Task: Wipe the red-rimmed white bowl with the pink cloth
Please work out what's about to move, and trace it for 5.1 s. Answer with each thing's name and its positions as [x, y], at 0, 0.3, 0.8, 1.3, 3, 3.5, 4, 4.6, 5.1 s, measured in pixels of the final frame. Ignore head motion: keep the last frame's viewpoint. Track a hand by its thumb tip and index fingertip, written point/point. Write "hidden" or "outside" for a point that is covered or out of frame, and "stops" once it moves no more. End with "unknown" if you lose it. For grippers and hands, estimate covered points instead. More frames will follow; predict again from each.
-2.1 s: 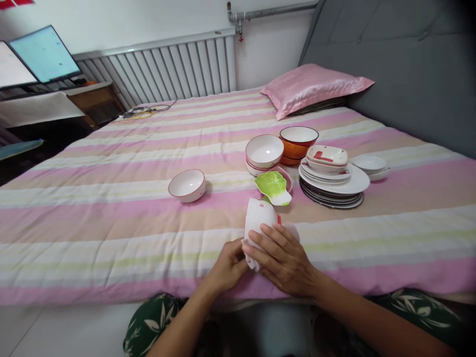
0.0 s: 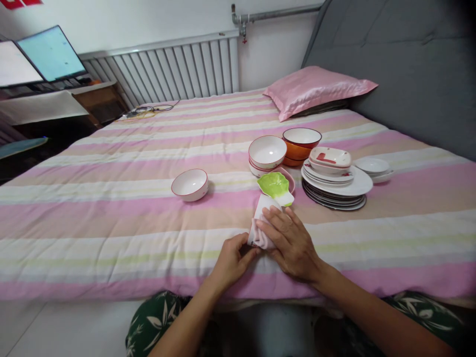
red-rimmed white bowl: [266, 220] [265, 226] [263, 230] [263, 239] [251, 228] [238, 222] stops
pink cloth: [263, 232] [274, 228] [267, 242] [271, 240] [282, 235] [276, 225] [263, 236] [264, 236] [272, 241]
left hand: [259, 249]/[260, 246] [270, 262]/[267, 248] [271, 266]/[267, 250] [273, 274]/[267, 272] [243, 243]/[247, 225] [226, 221]/[228, 220] [234, 226]/[240, 218] [231, 224]/[236, 214] [229, 223]/[233, 214]
right hand: [267, 243]/[257, 223] [275, 238]/[267, 212] [268, 255]/[257, 230] [274, 251]/[262, 225] [279, 219]/[269, 208] [273, 227]/[271, 205] [266, 248]/[260, 230] [266, 246]/[259, 227] [271, 251]/[260, 235]

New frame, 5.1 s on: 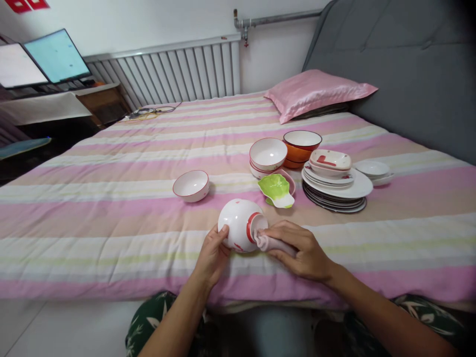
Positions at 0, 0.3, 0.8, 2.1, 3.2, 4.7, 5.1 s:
pink cloth: [272, 242] [284, 227] [264, 236] [278, 252] [279, 228] [281, 228] [277, 217]
left hand: [230, 224]/[234, 215] [230, 225]/[235, 217] [234, 227]/[239, 218] [231, 224]/[234, 213] [241, 233]/[243, 218] [224, 221]/[227, 212] [231, 226]/[236, 214]
right hand: [272, 252]/[261, 235] [283, 238]/[277, 219] [274, 243]/[261, 235] [274, 237]/[266, 233] [276, 235]/[270, 218] [270, 246]/[258, 246] [289, 223]/[276, 214]

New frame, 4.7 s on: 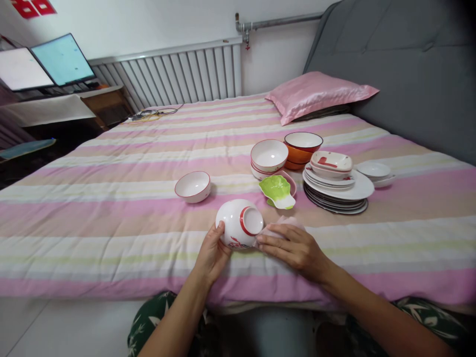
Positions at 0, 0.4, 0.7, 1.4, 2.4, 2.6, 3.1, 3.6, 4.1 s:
red-rimmed white bowl: [239, 223] [245, 226] [250, 229] [250, 229] [253, 230] [257, 233] [259, 234] [263, 240] [266, 244]
pink cloth: [282, 228] [278, 218] [266, 250] [285, 240] [289, 233] [275, 231] [268, 249] [279, 234] [275, 244]
left hand: [226, 221]/[229, 213] [233, 226]/[237, 214] [243, 235]/[246, 219] [241, 234]/[244, 218] [246, 237]/[250, 224] [253, 243]/[257, 232] [259, 249]/[264, 241] [264, 258]/[267, 253] [271, 265]/[270, 267]
right hand: [271, 247]/[260, 246] [290, 224]/[278, 215] [283, 254]/[267, 247] [281, 231]/[275, 217] [291, 232]/[283, 217] [284, 242]/[269, 225] [279, 251]/[258, 239] [283, 241]/[268, 225] [281, 252]/[265, 233]

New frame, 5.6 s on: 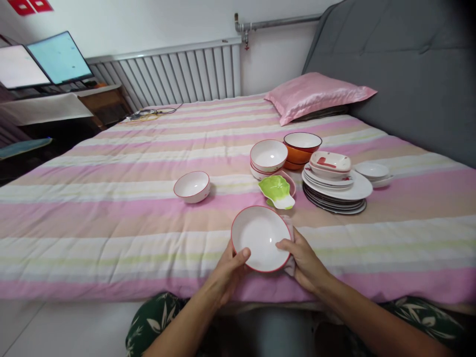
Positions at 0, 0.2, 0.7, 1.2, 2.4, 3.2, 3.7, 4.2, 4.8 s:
red-rimmed white bowl: [261, 239] [255, 238] [255, 239] [257, 242] [270, 262] [264, 248] [269, 257] [273, 261] [262, 243]
pink cloth: [290, 248] [286, 248] [289, 215] [285, 234] [286, 234] [290, 238] [294, 235] [289, 233] [286, 241]
left hand: [250, 246]/[251, 227] [246, 246]/[244, 229] [240, 246]/[243, 236] [246, 252]/[242, 230] [264, 266]/[258, 232] [264, 272]/[241, 225] [256, 286]/[252, 229] [268, 283]/[255, 225] [266, 263]/[238, 224]
right hand: [275, 243]/[274, 221] [279, 234]/[273, 215] [286, 224]/[284, 209] [287, 226]/[284, 224] [280, 240]/[271, 223] [273, 237]/[278, 229] [286, 243]/[277, 219] [287, 240]/[275, 220] [270, 239]/[275, 239]

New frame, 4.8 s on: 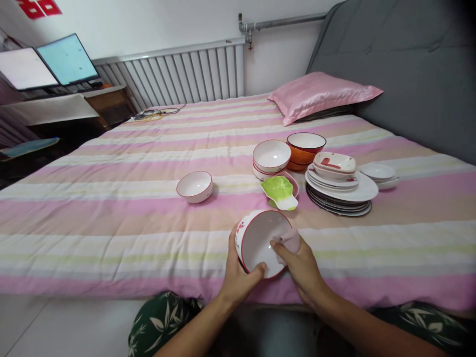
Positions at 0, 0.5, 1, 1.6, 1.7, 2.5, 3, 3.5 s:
red-rimmed white bowl: [264, 244] [269, 251] [270, 258] [273, 253] [273, 246] [270, 255] [273, 268] [275, 251]
pink cloth: [289, 242] [297, 240] [296, 240] [293, 243] [294, 242] [300, 238] [292, 248] [300, 240]
left hand: [268, 264]/[240, 224] [257, 279]/[247, 225] [253, 285]/[256, 229] [265, 280]/[250, 222] [273, 294]/[248, 221] [258, 285]/[250, 228] [257, 295]/[264, 234] [277, 303]/[249, 221]
right hand: [272, 240]/[278, 240] [278, 238]/[282, 220] [283, 246]/[275, 221] [280, 232]/[278, 226] [279, 231]/[279, 230] [281, 238]/[283, 220] [288, 249]/[273, 229] [286, 230]/[285, 216]

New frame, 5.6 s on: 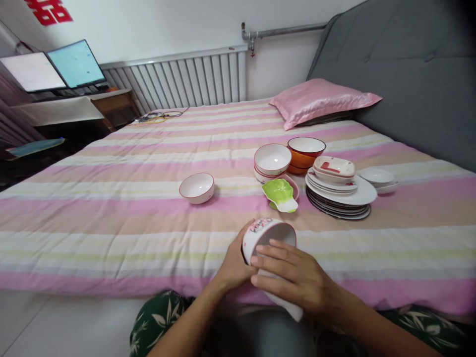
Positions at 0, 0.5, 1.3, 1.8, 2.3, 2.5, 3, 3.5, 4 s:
red-rimmed white bowl: [269, 243] [258, 234] [258, 234] [264, 238] [264, 238] [263, 238] [265, 232] stops
pink cloth: [286, 299] [309, 227] [275, 257] [269, 259] [266, 269] [271, 256] [280, 260] [271, 261] [271, 248]
left hand: [266, 265]/[256, 223] [245, 242]/[248, 227] [249, 239]/[253, 226] [255, 246]/[254, 227] [257, 245]/[256, 230] [256, 243]/[254, 227] [267, 263]/[248, 220] [261, 254]/[250, 220] [261, 250]/[250, 219]
right hand: [274, 285]/[256, 282] [313, 217]/[318, 221] [275, 279]/[259, 246] [285, 274]/[256, 254] [279, 280]/[250, 258] [285, 263]/[259, 256] [267, 263]/[258, 245] [278, 263]/[256, 255] [283, 254]/[261, 250]

